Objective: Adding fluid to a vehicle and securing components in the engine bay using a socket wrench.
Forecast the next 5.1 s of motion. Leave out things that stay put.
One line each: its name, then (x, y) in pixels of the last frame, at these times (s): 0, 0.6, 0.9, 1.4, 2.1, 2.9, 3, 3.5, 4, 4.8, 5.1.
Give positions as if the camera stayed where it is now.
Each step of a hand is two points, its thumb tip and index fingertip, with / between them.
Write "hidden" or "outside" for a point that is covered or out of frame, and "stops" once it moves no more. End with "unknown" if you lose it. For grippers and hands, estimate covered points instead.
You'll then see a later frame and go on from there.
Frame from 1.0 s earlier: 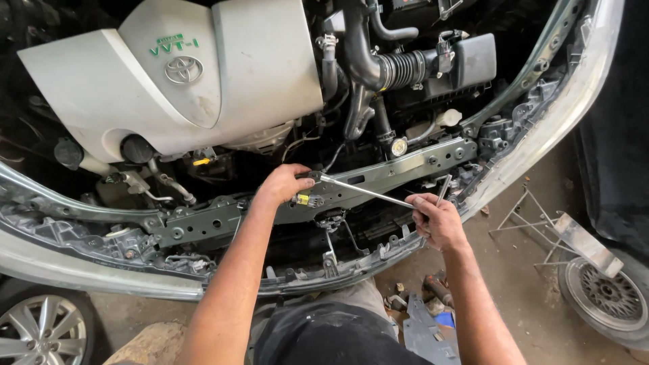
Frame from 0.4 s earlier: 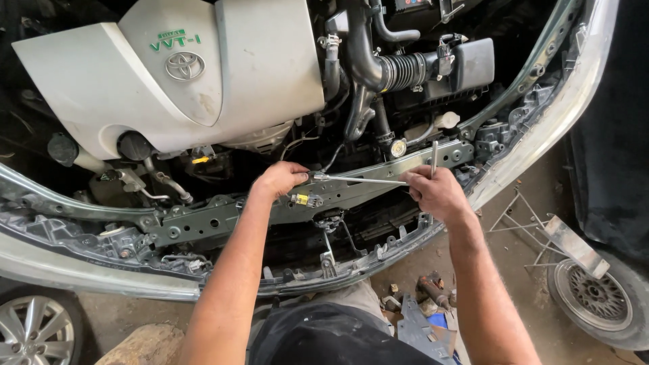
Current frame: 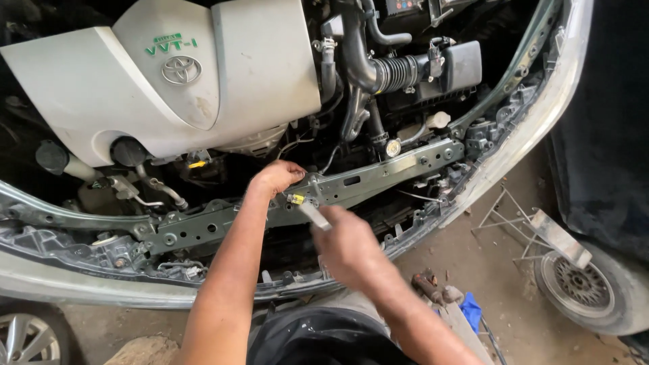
T-handle socket wrench: (316, 216) (354, 174) (374, 186) (368, 185) (355, 194) (339, 193) (339, 187) (333, 179) (369, 222) (281, 218) (260, 185)
yellow and grey wiring connector: (299, 200) (299, 200) (299, 200) (305, 191) (300, 189) (295, 188) (296, 189) (290, 181) (280, 161) (256, 180) hidden
left hand: (304, 176)/(306, 174) (310, 181)/(310, 179) (306, 178)/(307, 178) (304, 183)/(302, 168) (297, 179)/(297, 170) (304, 163)/(301, 163) (310, 166)/(306, 165) (298, 158)/(294, 161) (288, 137)/(282, 137) (191, 205)/(190, 199) (203, 202)/(214, 192)
right hand: (318, 227)/(324, 212) (325, 187)/(337, 200) (365, 209)/(367, 208) (318, 168)/(326, 167) (310, 170)/(327, 164) (320, 172)/(324, 169) (320, 171)/(323, 169) (322, 167)/(333, 164) (356, 200)/(356, 205) (266, 226)/(264, 225) (214, 192)/(224, 190)

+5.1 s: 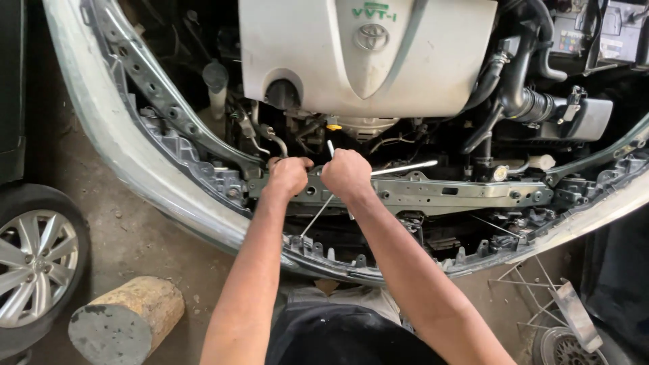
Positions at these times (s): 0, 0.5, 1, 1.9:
T-handle socket wrench: (376, 172) (364, 179) (383, 195) (366, 207)
left hand: (302, 171)/(311, 166) (310, 175)/(313, 174) (315, 162)/(317, 160) (304, 154)/(303, 155)
right hand: (332, 165)/(338, 166) (317, 173)/(325, 173) (328, 168)/(336, 171) (343, 172)/(336, 175)

